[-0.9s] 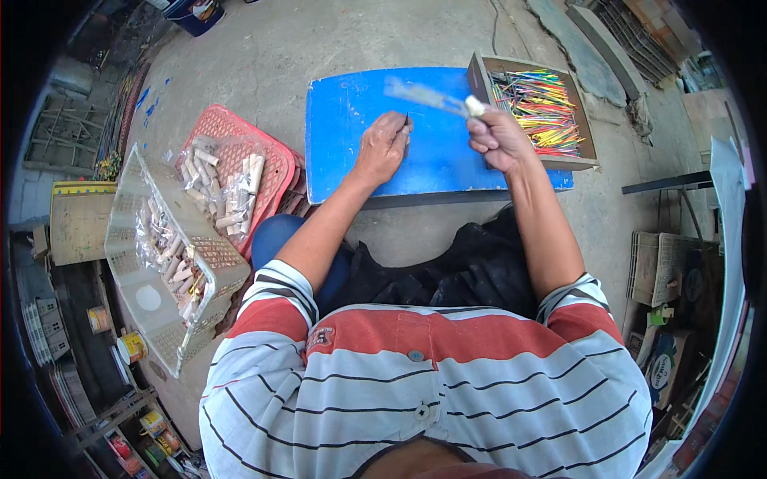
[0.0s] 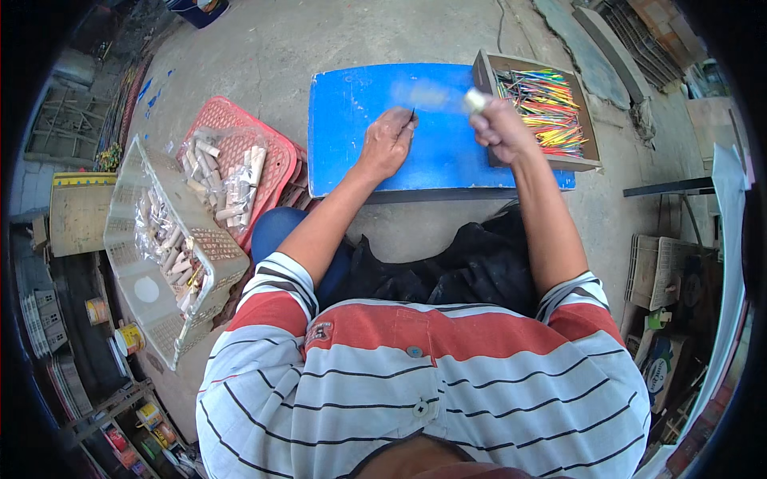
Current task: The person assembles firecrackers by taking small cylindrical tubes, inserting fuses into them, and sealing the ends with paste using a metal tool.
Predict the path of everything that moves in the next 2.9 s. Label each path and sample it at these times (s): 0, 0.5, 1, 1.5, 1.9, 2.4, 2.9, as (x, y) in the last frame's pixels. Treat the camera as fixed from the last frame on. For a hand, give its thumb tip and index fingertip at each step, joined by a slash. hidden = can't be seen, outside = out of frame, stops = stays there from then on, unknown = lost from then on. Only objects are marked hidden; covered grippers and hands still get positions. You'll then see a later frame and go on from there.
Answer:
flat metal tool with a pale handle: (443, 98) (447, 101) (485, 71) (485, 61) (500, 69) (493, 60) (481, 61)
tan cylindrical tube with a thin dark stem: (411, 122) (411, 124) (399, 133) (388, 114) (236, 143) (197, 258) hidden
left hand: (409, 125)/(410, 124) (410, 127)/(410, 125) (390, 112)/(392, 114) (355, 100)/(363, 99) (210, 135)/(214, 128) (183, 268)/(180, 266) (231, 152)/(224, 150)
right hand: (483, 89)/(476, 98) (479, 96)/(475, 105) (508, 89)/(501, 89) (508, 85)/(504, 85) (515, 87)/(506, 80) (512, 85)/(505, 81) (506, 84)/(497, 79)

